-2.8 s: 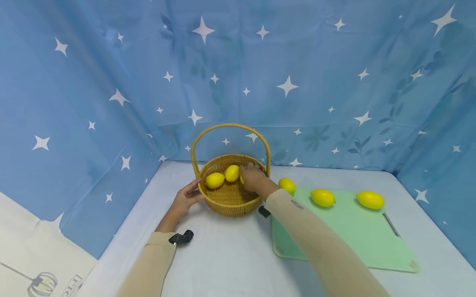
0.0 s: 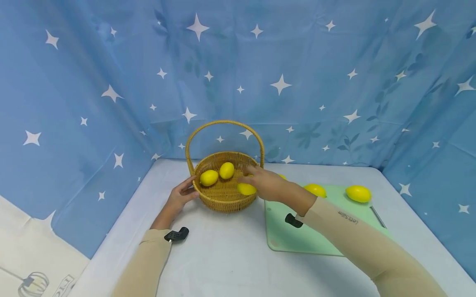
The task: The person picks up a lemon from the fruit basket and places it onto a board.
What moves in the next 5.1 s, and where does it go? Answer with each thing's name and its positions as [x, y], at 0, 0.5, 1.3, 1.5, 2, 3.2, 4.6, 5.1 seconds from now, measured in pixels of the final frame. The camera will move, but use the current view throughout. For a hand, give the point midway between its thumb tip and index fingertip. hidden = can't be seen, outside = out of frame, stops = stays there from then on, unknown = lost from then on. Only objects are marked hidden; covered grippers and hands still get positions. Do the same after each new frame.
yellow lemon: [248, 189] [259, 194] [275, 210] [279, 214] [287, 223] [291, 231] stops
right hand: [252, 185] [264, 191] [280, 208] [285, 212] [292, 221] [294, 235] [288, 230] [275, 215]

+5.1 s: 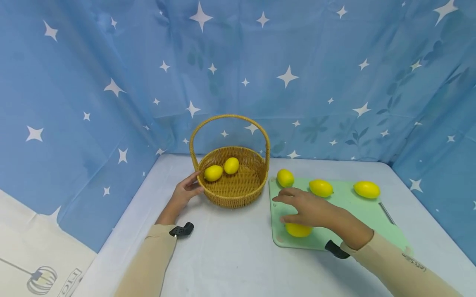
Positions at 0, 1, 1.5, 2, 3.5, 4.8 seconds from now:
yellow lemon: [231, 166] [231, 166] [231, 166] [231, 166] [230, 170] [237, 181]
right hand: [281, 212] [253, 187] [242, 182] [237, 179] [233, 170] [238, 180]

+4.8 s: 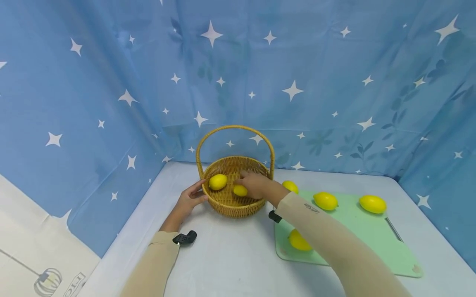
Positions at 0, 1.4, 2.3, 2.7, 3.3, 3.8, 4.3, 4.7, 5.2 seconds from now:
yellow lemon: [241, 190] [251, 190] [272, 191] [282, 195] [296, 200] [306, 206] [316, 217] [323, 223] [333, 231]
right hand: [242, 188] [254, 190] [275, 192] [285, 197] [299, 202] [309, 209] [320, 219] [328, 226] [336, 233]

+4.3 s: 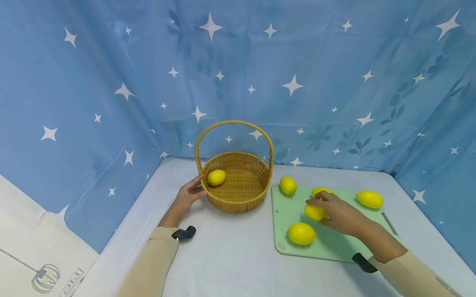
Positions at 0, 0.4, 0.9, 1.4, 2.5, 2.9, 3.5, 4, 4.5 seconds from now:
yellow lemon: [315, 212] [322, 219] [331, 227] [340, 232] [343, 236] [343, 237] [344, 236] [342, 235] [349, 238]
right hand: [319, 214] [326, 221] [334, 228] [342, 234] [346, 240] [345, 238] [345, 238] [343, 237] [324, 222]

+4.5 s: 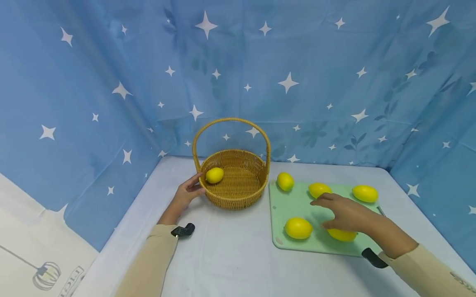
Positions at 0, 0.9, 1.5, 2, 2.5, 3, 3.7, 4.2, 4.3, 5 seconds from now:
yellow lemon: [214, 175] [214, 175] [214, 175] [214, 175] [214, 175] [214, 176] [213, 181] [215, 186] [216, 187] [226, 189]
right hand: [321, 217] [270, 188] [243, 183] [232, 181] [228, 177] [221, 177] [217, 182] [216, 185] [216, 186] [229, 189]

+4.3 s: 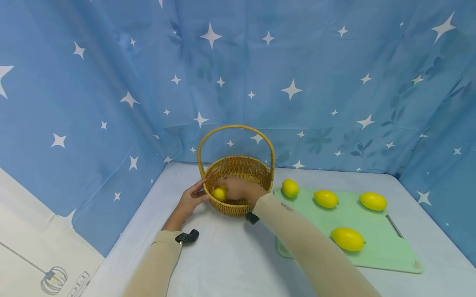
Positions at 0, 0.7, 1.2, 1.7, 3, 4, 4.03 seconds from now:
yellow lemon: [220, 193] [231, 195] [241, 192] [248, 190] [284, 197] [330, 205] [333, 206]
right hand: [221, 192] [233, 194] [243, 193] [251, 192] [286, 200] [333, 208] [335, 209]

